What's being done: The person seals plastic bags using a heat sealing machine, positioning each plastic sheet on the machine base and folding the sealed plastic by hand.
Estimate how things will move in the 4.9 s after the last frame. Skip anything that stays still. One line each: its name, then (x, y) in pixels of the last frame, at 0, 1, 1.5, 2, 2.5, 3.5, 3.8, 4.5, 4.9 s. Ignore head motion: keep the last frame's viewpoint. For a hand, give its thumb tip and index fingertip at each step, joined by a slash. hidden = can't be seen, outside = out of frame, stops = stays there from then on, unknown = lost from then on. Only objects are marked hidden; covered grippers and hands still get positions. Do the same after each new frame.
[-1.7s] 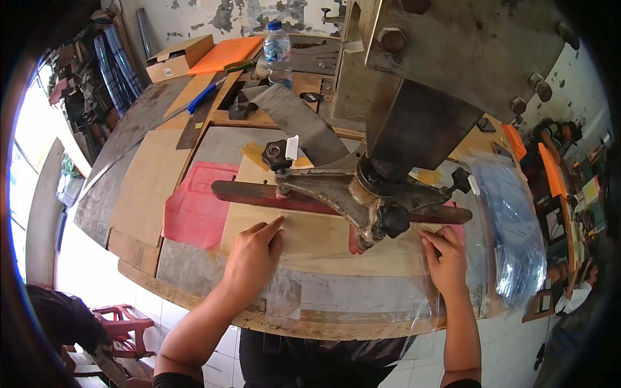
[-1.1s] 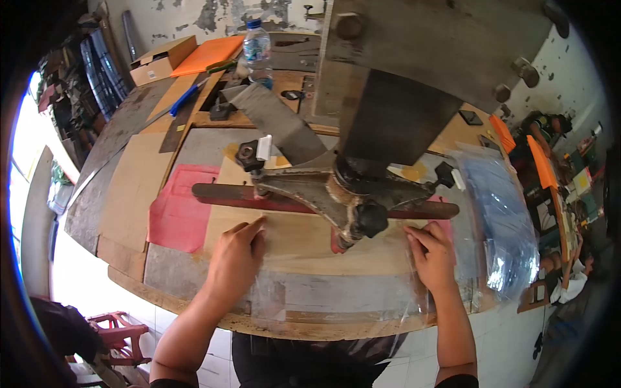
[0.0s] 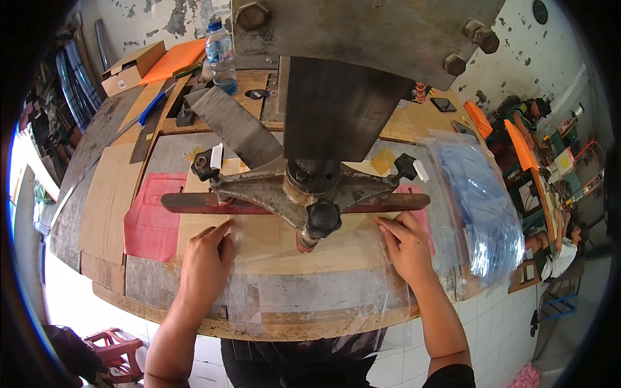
left hand: (227, 240)/(230, 223) (227, 240)/(230, 222) (211, 278)/(208, 253) unknown
right hand: (384, 230)/(379, 219) (385, 230)/(380, 219) (388, 241)/(385, 228) (416, 279)/(417, 267) (418, 278)/(418, 269) (429, 280)/(423, 280) stops

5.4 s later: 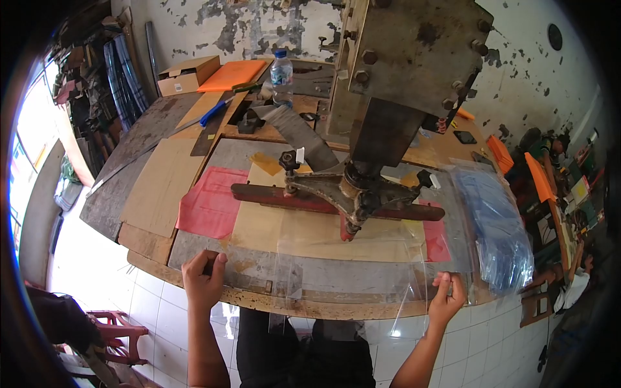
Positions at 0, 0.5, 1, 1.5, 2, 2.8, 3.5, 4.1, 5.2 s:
clear plastic bag sheet: (347, 276) (347, 276) (347, 276) (347, 276) (347, 276) (347, 278) (345, 280) (327, 292) (333, 300)
left hand: (221, 254)/(218, 262) (222, 254)/(218, 260) (223, 255)/(219, 261) (223, 255)/(219, 261) (223, 255)/(219, 262) (279, 232)/(271, 230) (280, 236)/(273, 236) (243, 262)/(243, 258) (263, 254)/(261, 232)
right hand: (447, 273)/(440, 277) (446, 273)/(440, 276) (446, 273)/(440, 277) (446, 273)/(440, 276) (445, 273)/(440, 277) (407, 231)/(412, 233) (420, 229)/(422, 232) (423, 267)/(421, 267) (417, 259)/(416, 250)

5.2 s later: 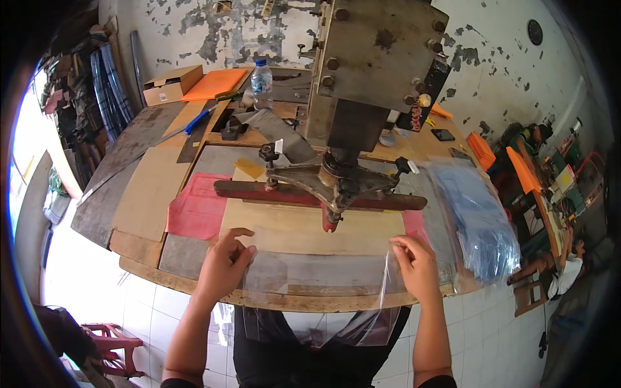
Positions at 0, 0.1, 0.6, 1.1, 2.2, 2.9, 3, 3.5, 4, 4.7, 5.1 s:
clear plastic bag sheet: (320, 295) (324, 294) (323, 275) (323, 269) (328, 269) (327, 268) (327, 266) (326, 267) (325, 265) (330, 271) (330, 271)
left hand: (249, 250)/(246, 229) (255, 244)/(256, 230) (266, 226)/(266, 216) (269, 223)/(268, 214) (268, 227)/(266, 216) (268, 228)/(268, 215) (268, 227)/(268, 215) (268, 228)/(268, 216) (267, 228)/(268, 216) (232, 258)/(234, 254) (226, 253)/(225, 254)
right hand: (397, 248)/(395, 239) (391, 241)/(388, 235) (387, 226)/(382, 221) (389, 225)/(384, 218) (387, 222)/(384, 216) (389, 224)/(386, 218) (390, 224)/(386, 218) (388, 224)/(385, 218) (389, 223)/(385, 217) (412, 258)/(412, 253) (431, 256)/(426, 253)

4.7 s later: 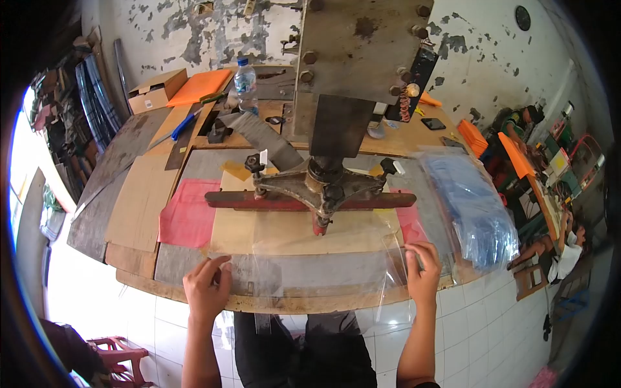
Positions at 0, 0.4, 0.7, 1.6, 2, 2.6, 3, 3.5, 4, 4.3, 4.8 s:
right hand: (407, 254)/(407, 248) (427, 251)/(422, 248) (429, 251)/(423, 249) (431, 252)/(424, 251) (430, 253)/(424, 252) (429, 252)/(422, 252) (424, 252)/(419, 252) (394, 232)/(397, 228) (387, 223)/(391, 223) (388, 222)/(392, 222) (395, 221)/(396, 223)

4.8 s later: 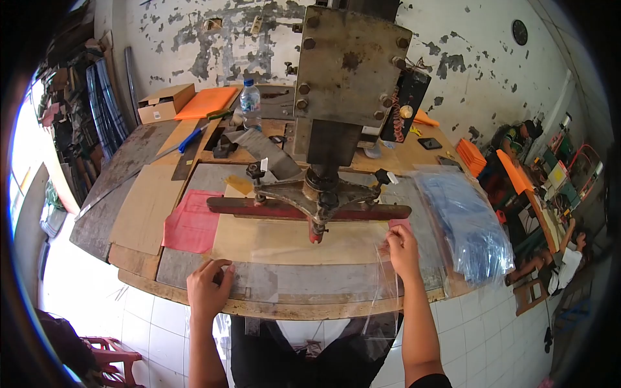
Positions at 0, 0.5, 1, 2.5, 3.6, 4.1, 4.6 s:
clear plastic bag sheet: (318, 285) (325, 289) (305, 290) (296, 289) stops
left hand: (230, 269)/(228, 265) (252, 278)/(240, 250) (226, 269)/(229, 275) (229, 267)/(240, 274) stops
right hand: (387, 234)/(388, 237) (416, 270)/(411, 273) (413, 264)/(407, 267) (380, 263)/(380, 266) stops

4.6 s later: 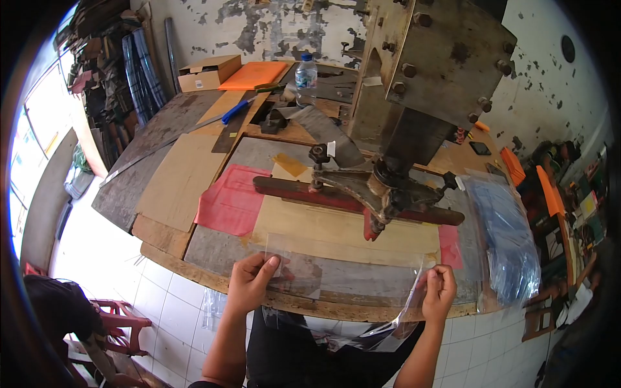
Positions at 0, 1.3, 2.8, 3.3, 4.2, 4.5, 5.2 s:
clear plastic bag sheet: (343, 289) (348, 294) (430, 381) outside (416, 352) (423, 344) (399, 351)
left hand: (275, 258)/(285, 263) (281, 261)/(285, 259) (358, 356)/(379, 333) (331, 367)/(357, 356) (325, 330)/(357, 343) (328, 325)/(357, 329) (321, 335)/(338, 348)
right hand: (431, 271)/(430, 274) (427, 296)/(427, 292) outside outside (491, 332)/(496, 320) (498, 333)/(502, 323) (481, 337)/(484, 327)

